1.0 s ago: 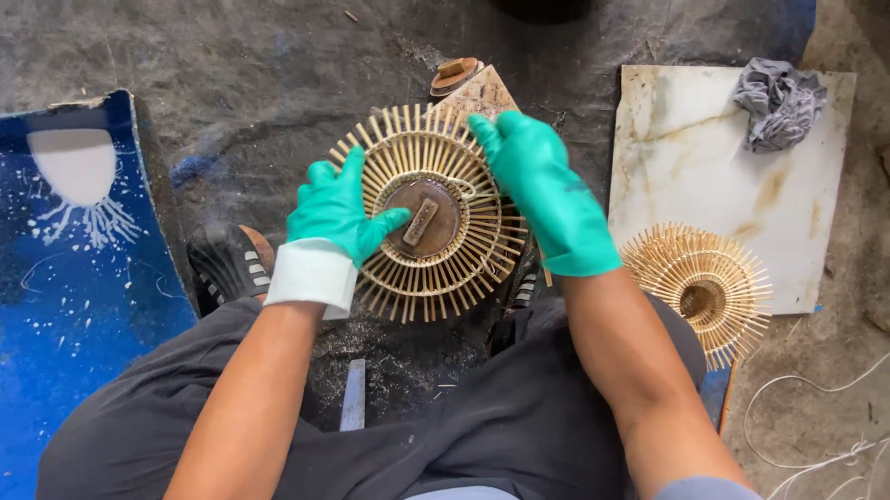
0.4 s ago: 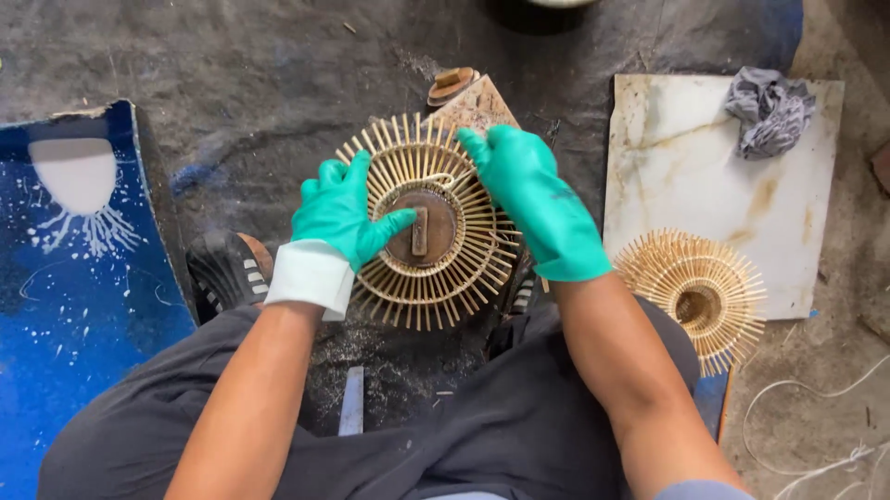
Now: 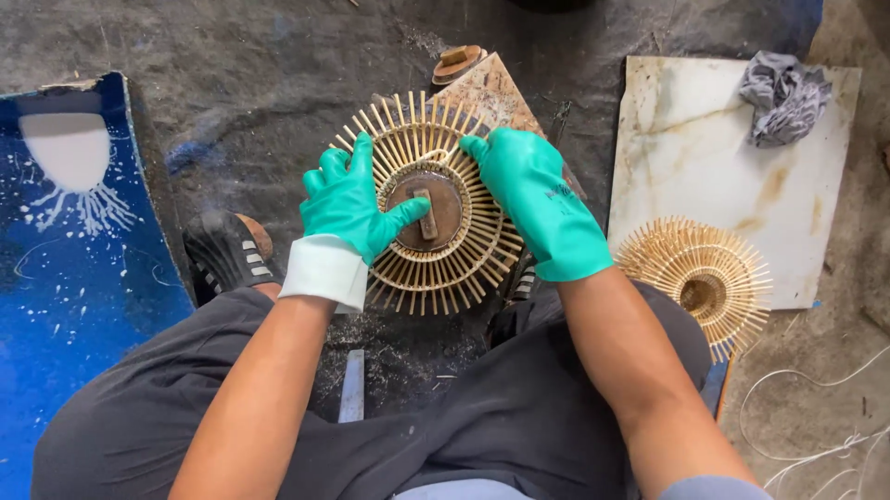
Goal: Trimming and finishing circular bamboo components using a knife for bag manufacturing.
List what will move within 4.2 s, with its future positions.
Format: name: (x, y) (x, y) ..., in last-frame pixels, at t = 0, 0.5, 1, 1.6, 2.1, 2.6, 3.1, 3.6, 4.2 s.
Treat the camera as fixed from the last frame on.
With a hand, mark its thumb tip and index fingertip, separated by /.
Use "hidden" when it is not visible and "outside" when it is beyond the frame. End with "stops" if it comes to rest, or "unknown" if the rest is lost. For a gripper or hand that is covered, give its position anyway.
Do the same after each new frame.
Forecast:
round spoked bamboo frame with wooden hub: (424, 208) (424, 212) (421, 216) (424, 192) (427, 216) (433, 219) (429, 203) (424, 187) (428, 183)
left hand: (425, 211)/(360, 134) (423, 216)/(360, 135) (419, 225)/(348, 142) (367, 228)/(318, 159) (438, 232)/(389, 126) (441, 233)/(385, 138) (350, 191)/(326, 140) (423, 227)/(368, 128) (424, 222)/(382, 138)
right hand: (467, 142)/(493, 159) (471, 155)/(497, 173) (468, 146)/(500, 166) (555, 73)/(560, 115) (481, 177)/(498, 197) (454, 143)/(479, 152) (554, 84)/(554, 121) (483, 145)/(506, 158) (552, 122)/(554, 154)

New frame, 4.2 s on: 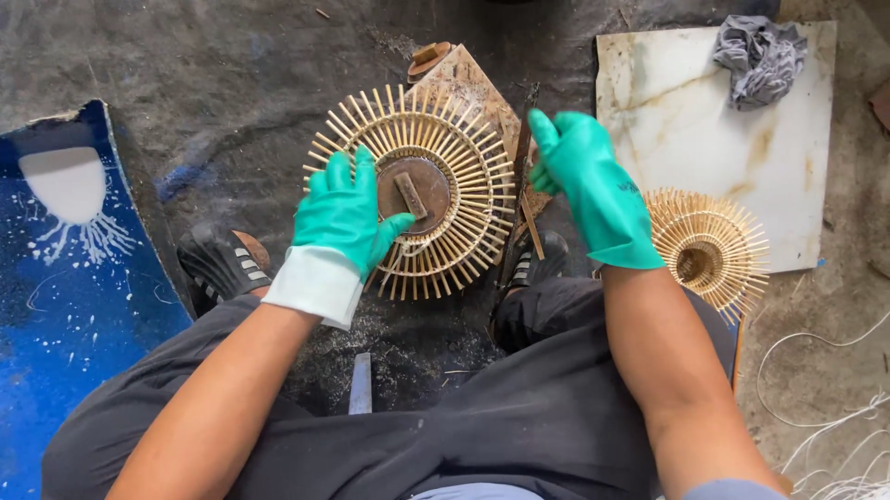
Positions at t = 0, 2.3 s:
round spoked bamboo frame with wooden hub: (409, 193) (472, 220)
long dark knife: (515, 199) (612, 114)
flat bamboo strip: (531, 226) (574, 125)
left hand: (410, 230)/(362, 155) (512, 156)/(500, 84)
right hand: (523, 123)/(531, 155) (619, 135)/(618, 131)

